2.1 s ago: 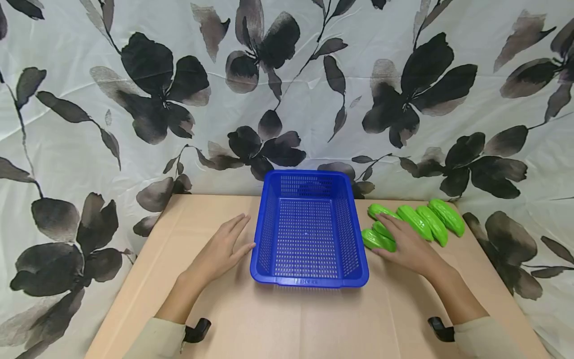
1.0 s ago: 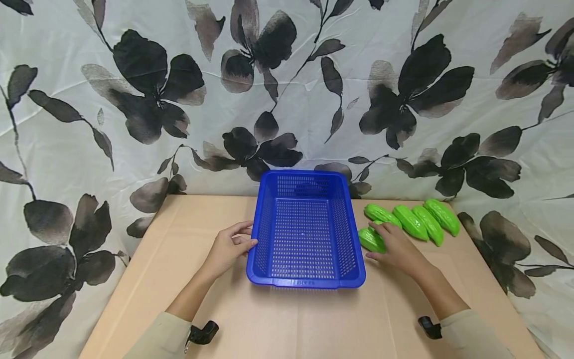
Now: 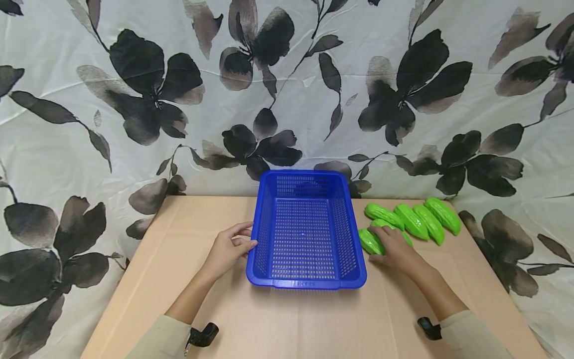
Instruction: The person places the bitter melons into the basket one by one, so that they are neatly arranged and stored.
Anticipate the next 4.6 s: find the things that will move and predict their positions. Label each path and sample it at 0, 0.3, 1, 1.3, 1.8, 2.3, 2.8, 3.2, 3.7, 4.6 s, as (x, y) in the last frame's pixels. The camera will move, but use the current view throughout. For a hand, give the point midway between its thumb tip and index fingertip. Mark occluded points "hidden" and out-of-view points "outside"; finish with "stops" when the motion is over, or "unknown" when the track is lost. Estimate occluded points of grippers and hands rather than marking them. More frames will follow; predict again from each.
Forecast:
green bitter melon: (372, 242) (373, 244) (374, 237) (379, 222) (368, 204) (347, 198) (319, 206) (303, 210) (287, 233) (288, 260)
right hand: (369, 243) (368, 245) (373, 236) (377, 221) (366, 204) (345, 198) (316, 208) (300, 212) (284, 235) (281, 263)

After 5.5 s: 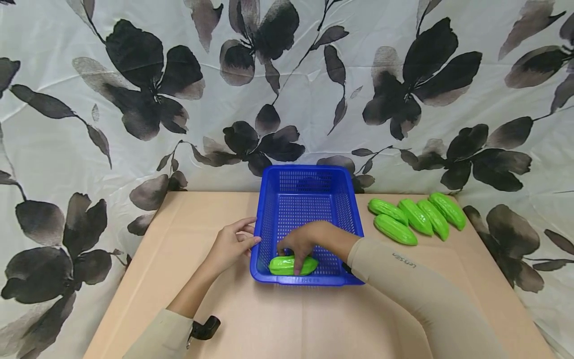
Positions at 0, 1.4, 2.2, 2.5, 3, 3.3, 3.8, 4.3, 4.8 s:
right hand: (287, 271) (311, 222) (381, 212) (393, 219) (396, 227) stops

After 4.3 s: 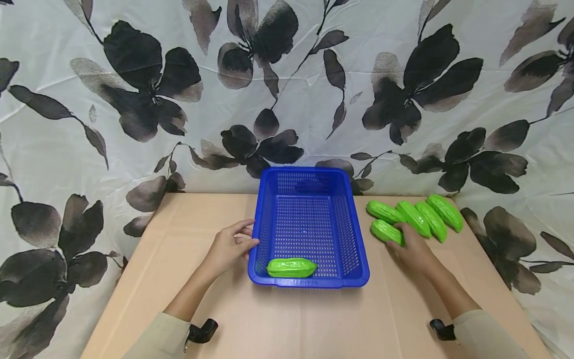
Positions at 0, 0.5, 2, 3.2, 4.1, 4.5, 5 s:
green bitter melon: (388, 233) (390, 232) (340, 194) (292, 219) (290, 239) (289, 245) (289, 247)
right hand: (392, 235) (393, 232) (339, 193) (292, 220) (286, 241) (285, 247) (283, 249)

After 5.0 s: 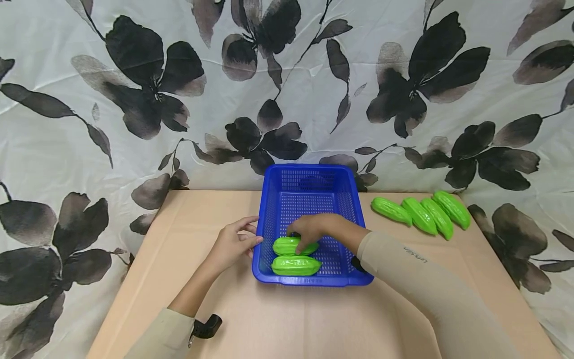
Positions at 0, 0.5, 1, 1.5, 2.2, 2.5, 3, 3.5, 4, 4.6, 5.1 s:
green bitter melon: (391, 210) (391, 210) (391, 210) (391, 210) (391, 210) (391, 210) (389, 208) (387, 207) (386, 208) (388, 201) (381, 186)
right hand: (289, 248) (287, 245) (298, 220) (339, 185) (386, 190) (384, 198) (385, 203) (386, 206) (384, 208) (383, 197) (376, 180)

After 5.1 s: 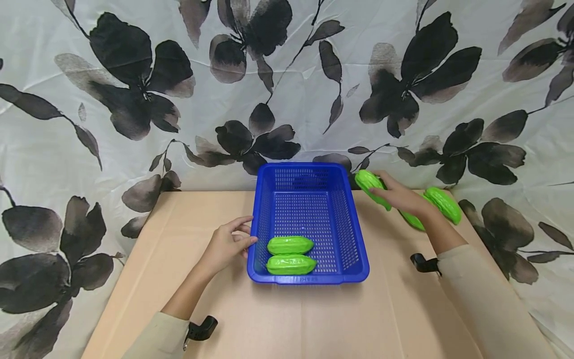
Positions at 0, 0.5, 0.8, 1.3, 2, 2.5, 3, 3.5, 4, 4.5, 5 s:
green bitter melon: (373, 188) (343, 181) (328, 186) (306, 198) (291, 212) (289, 221) (288, 226) stops
right hand: (369, 181) (340, 170) (322, 179) (299, 196) (287, 214) (285, 224) (283, 228) stops

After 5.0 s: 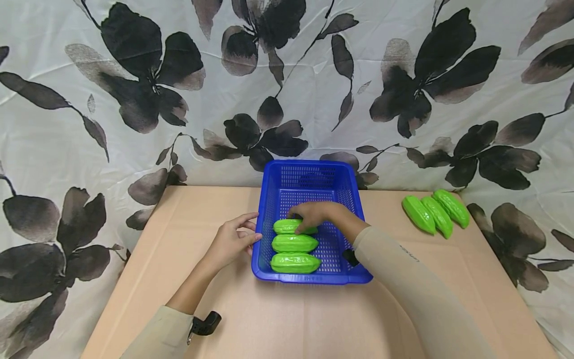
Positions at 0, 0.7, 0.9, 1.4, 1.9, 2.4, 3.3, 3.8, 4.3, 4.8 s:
green bitter melon: (419, 214) (419, 214) (419, 214) (419, 214) (419, 214) (419, 214) (413, 205) (409, 205) (408, 206) (409, 197)
right hand: (289, 227) (295, 211) (303, 199) (343, 177) (385, 179) (413, 192) (410, 205) (409, 206) (409, 207) (410, 200)

